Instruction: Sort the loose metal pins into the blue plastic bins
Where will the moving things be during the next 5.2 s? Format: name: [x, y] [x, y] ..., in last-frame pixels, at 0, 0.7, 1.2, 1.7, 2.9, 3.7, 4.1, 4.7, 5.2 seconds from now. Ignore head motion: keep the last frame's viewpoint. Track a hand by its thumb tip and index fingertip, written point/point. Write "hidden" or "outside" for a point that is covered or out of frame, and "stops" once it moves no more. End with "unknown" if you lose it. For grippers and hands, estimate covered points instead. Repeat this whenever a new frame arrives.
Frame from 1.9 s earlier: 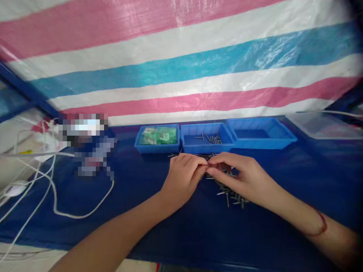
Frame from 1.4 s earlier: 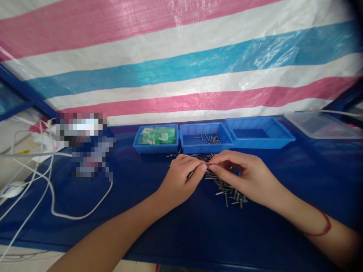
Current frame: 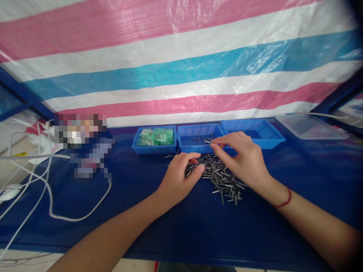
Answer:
metal pin: hidden hidden hidden [203, 162] [202, 163] [210, 141] hidden hidden hidden
left hand: [201, 168]/[201, 158] [207, 178]/[206, 177] [206, 179]/[203, 177] [199, 165]/[200, 166] [201, 167]/[199, 168] [206, 175]/[207, 175] [217, 194]/[222, 191] [220, 196]/[219, 196] [202, 166]/[202, 166]
right hand: [214, 146]/[211, 145] [211, 161]/[206, 157] [209, 164]/[204, 162] [207, 167]/[206, 169] [211, 166]/[205, 165] [215, 144]/[215, 142] [213, 153]/[210, 152] [211, 158]/[208, 159] [209, 167]/[206, 164]

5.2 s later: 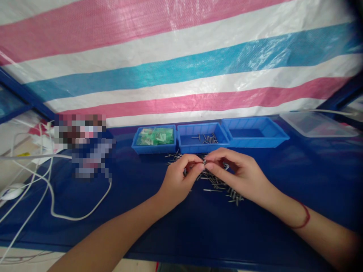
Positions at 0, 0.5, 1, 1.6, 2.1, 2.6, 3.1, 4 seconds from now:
metal pin: [204, 162] [205, 164] [203, 163] [211, 131] hidden hidden hidden hidden
left hand: [201, 166]/[202, 166] [207, 170]/[208, 170] [202, 167]/[201, 167] [198, 167]/[204, 168] [212, 186]/[212, 183] [215, 187]/[215, 183] [215, 187]/[211, 183] [210, 186]/[206, 180]
right hand: [209, 167]/[205, 164] [210, 168]/[207, 167] [212, 166]/[204, 165] [217, 135]/[215, 132] [212, 149]/[208, 144] [210, 153]/[206, 152] [211, 153]/[207, 154] [211, 155]/[208, 158]

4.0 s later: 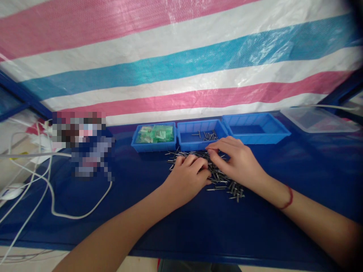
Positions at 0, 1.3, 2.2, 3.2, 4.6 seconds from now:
metal pin: hidden hidden [195, 154] [202, 157] [203, 163]
left hand: [210, 183]/[206, 177] [203, 172]/[201, 173] [193, 155]/[194, 158] [201, 162]/[202, 162] [201, 165]/[206, 165]
right hand: [211, 152]/[208, 155] [211, 153]/[209, 158] [206, 160]/[205, 158] [209, 161]/[206, 163] [206, 169]/[202, 170]

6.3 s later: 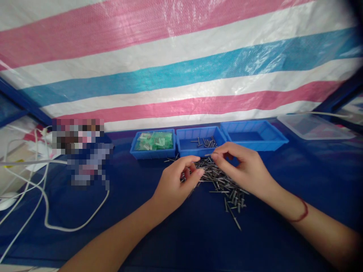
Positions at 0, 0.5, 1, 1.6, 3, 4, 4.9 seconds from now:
metal pin: hidden hidden hidden hidden [201, 177] [202, 169] hidden
left hand: [200, 172]/[200, 161] [178, 161]/[179, 166] [187, 186]/[186, 189] [190, 187]/[189, 186] [200, 178]/[198, 177] [200, 172]/[200, 173] [196, 183]/[193, 180]
right hand: [214, 157]/[215, 161] [218, 153]/[216, 154] [194, 189]/[193, 187] [197, 186]/[196, 187] [201, 179]/[200, 183] [206, 174]/[207, 176] [208, 170]/[202, 169]

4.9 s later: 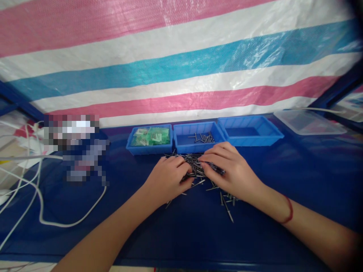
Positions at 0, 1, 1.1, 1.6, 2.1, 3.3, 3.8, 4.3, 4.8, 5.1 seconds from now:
metal pin: hidden [199, 166] [199, 166] [196, 166] [193, 153] hidden hidden hidden hidden hidden
left hand: [192, 178]/[189, 175] [197, 172]/[202, 172] [198, 172]/[200, 173] [196, 171]/[197, 170] [187, 163]/[187, 159] [191, 179]/[189, 180] [193, 173]/[191, 173] [189, 161]/[189, 156] [190, 163]/[193, 162] [188, 162]/[190, 162]
right hand: [204, 165]/[198, 164] [203, 169]/[202, 172] [204, 168]/[203, 169] [205, 168]/[200, 170] [203, 158]/[197, 156] [200, 165]/[203, 171] [196, 169]/[200, 176] [193, 164]/[191, 170] [192, 166]/[190, 172] [193, 163]/[194, 166]

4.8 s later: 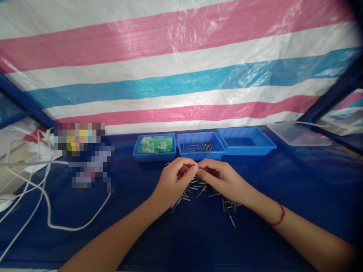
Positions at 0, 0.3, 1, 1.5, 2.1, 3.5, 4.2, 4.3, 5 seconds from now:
metal pin: [197, 165] [197, 166] [185, 144] [192, 146] stops
metal pin: hidden hidden hidden hidden [194, 171] [193, 160] hidden hidden hidden
left hand: [195, 169]/[197, 169] [193, 168]/[195, 168] [174, 155]/[176, 148] [182, 175]/[187, 174] [192, 171]/[192, 174] [191, 167]/[190, 161] [186, 169]/[189, 167] [187, 170]/[188, 169] [194, 167]/[192, 167]
right hand: [197, 172]/[195, 178] [198, 169]/[198, 172] [190, 141]/[191, 142] [202, 174]/[205, 182] [196, 183]/[196, 185] [202, 162]/[197, 162] [208, 154]/[207, 157] [206, 157]/[205, 161] [197, 170]/[193, 171]

